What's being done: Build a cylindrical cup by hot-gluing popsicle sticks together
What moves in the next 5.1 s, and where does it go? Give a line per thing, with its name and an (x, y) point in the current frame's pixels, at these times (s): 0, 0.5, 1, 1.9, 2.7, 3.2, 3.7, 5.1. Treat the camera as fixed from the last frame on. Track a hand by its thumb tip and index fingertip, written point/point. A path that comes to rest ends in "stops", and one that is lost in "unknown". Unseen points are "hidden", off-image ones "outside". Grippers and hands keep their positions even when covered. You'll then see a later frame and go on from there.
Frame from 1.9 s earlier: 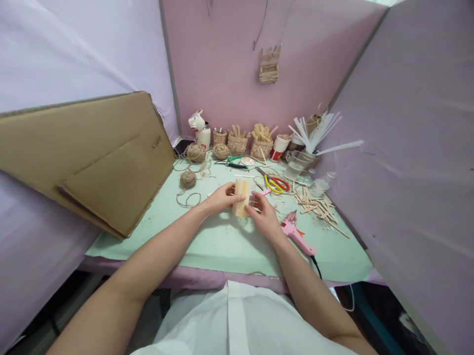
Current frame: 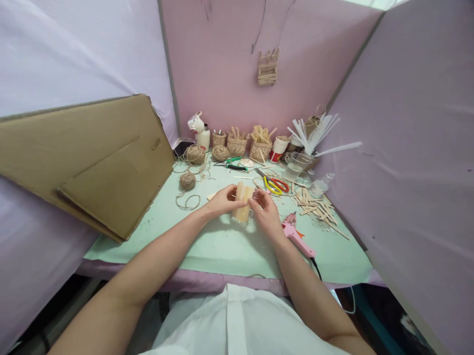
wooden popsicle stick: hidden hidden hidden hidden hidden hidden (206, 178) (232, 191)
left hand: (249, 202)/(246, 192) (246, 194)/(241, 188) (247, 195)/(240, 189) (243, 191)/(239, 186) (239, 210)/(242, 190) (238, 216)/(241, 195) (205, 171)/(206, 171) (230, 196)/(228, 200)
right hand: (249, 198)/(252, 189) (245, 203)/(249, 193) (245, 203)/(249, 193) (242, 207)/(249, 194) (241, 207)/(250, 191) (242, 210)/(249, 194) (258, 204)/(261, 196) (245, 181)/(245, 182)

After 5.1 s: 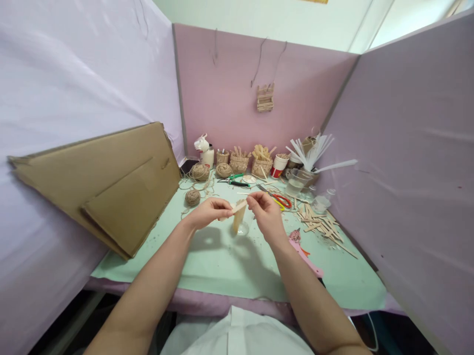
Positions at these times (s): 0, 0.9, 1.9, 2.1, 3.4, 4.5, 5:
pink hot glue gun: (301, 252) hidden (297, 221) (273, 230) (262, 232) (255, 236) (253, 238)
wooden popsicle stick: (237, 208) (231, 229) (226, 215) (229, 219) (230, 230) (229, 213) (226, 209)
left hand: (235, 213)/(233, 216) (233, 228)/(234, 227) (227, 209)/(228, 207) (231, 211)/(232, 210) (235, 217)/(235, 215) (231, 209)/(232, 207) (226, 204)/(226, 202)
right hand: (249, 198)/(249, 199) (262, 228)/(262, 221) (295, 237)/(285, 232) (272, 240)/(258, 239) (261, 242)/(253, 242) (257, 246)/(249, 244) (256, 249)/(251, 253)

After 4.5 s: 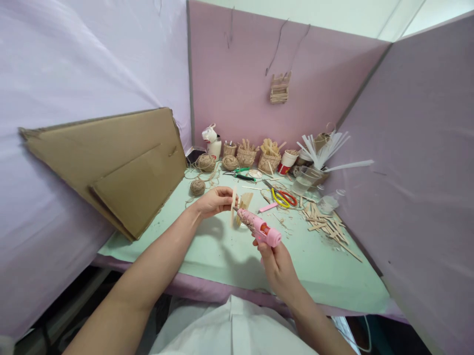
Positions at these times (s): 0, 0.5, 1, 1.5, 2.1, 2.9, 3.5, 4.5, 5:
pink hot glue gun: (260, 228) (257, 230) (274, 234) (296, 243) (303, 251) stops
wooden popsicle stick: (233, 204) (231, 200) (228, 197) (240, 215) (255, 221) (249, 220) stops
left hand: (236, 200)/(236, 199) (231, 195)/(231, 193) (228, 191)/(229, 190) (243, 215)/(244, 211) (256, 225)/(256, 222) (246, 208)/(250, 210) stops
right hand: (260, 238)/(252, 236) (258, 242)/(253, 245) (276, 246)/(268, 246) (298, 244)/(304, 242) (264, 215)/(266, 223) (257, 210)/(255, 215) (253, 209)/(252, 215) (252, 208)/(249, 211) (252, 208)/(250, 210)

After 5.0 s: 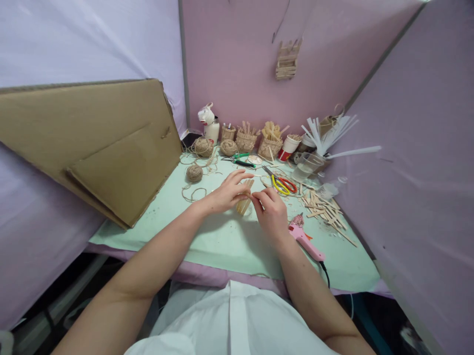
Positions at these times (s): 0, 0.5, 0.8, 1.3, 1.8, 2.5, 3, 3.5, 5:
left hand: (249, 197)/(252, 197) (242, 213)/(250, 179) (243, 213)/(250, 185) (245, 213)/(249, 196) (244, 213)/(249, 197) (243, 213)/(248, 197) (245, 214)/(247, 198) (244, 215)/(248, 197) (222, 183)/(225, 185)
right hand: (253, 196)/(250, 198) (254, 208)/(265, 189) (249, 211)/(258, 192) (247, 210)/(254, 194) (248, 204)/(254, 196) (251, 199)/(254, 197) (246, 208)/(254, 196) (246, 211)/(254, 195) (247, 214)/(256, 194)

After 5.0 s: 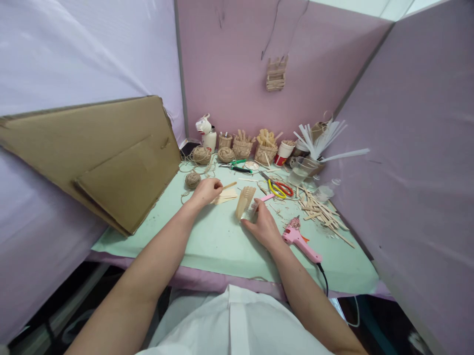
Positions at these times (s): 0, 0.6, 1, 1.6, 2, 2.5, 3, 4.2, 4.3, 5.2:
pink hot glue gun: (298, 240) (298, 240) (298, 240) (298, 240) (298, 240) (296, 232) (270, 218) (262, 218) (262, 218) (258, 223)
wooden popsicle stick: (226, 186) (214, 181) (239, 214) (238, 234) (230, 209) (225, 194) (230, 203) (232, 206) (232, 206) (228, 198)
left hand: (220, 189)/(222, 191) (221, 182)/(219, 184) (242, 217)/(237, 217) (244, 229)/(246, 228) (231, 203)/(233, 201) (223, 186)/(224, 186) (231, 195)/(232, 192) (233, 199)/(235, 197) (232, 199)/(235, 196) (228, 190)/(229, 189)
right hand: (244, 218)/(253, 199) (244, 220)/(255, 198) (257, 206)/(256, 209) (249, 214)/(248, 224) (295, 224)/(299, 222) (298, 237)/(306, 242) (269, 231)/(256, 226) (265, 233)/(257, 234) (265, 233)/(257, 235) (262, 236)/(257, 243)

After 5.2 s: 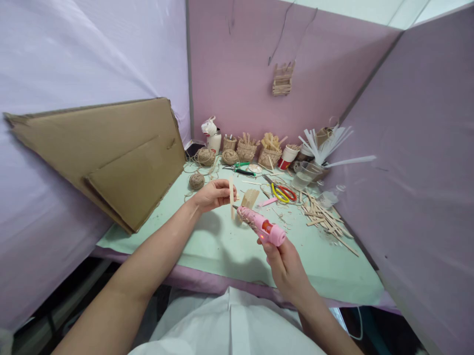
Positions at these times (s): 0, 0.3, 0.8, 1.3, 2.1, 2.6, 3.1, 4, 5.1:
pink hot glue gun: (261, 226) (259, 227) (290, 233) (294, 244) stops
wooden popsicle stick: (231, 199) (231, 197) (232, 200) (245, 213) (254, 217) (248, 215) stops
left hand: (232, 192)/(233, 190) (231, 190)/(232, 188) (232, 192)/(232, 191) (253, 218)/(252, 215) (247, 206)/(254, 200) (245, 207)/(256, 202) (246, 208)/(256, 203) (250, 215)/(256, 203) (250, 211)/(254, 202)
right hand: (265, 239)/(259, 246) (264, 239)/(260, 248) (288, 241)/(296, 246) (281, 221)/(283, 227) (261, 211)/(260, 217) (255, 208)/(252, 214) (254, 208)/(253, 215) (254, 210)/(250, 207) (254, 208)/(252, 203)

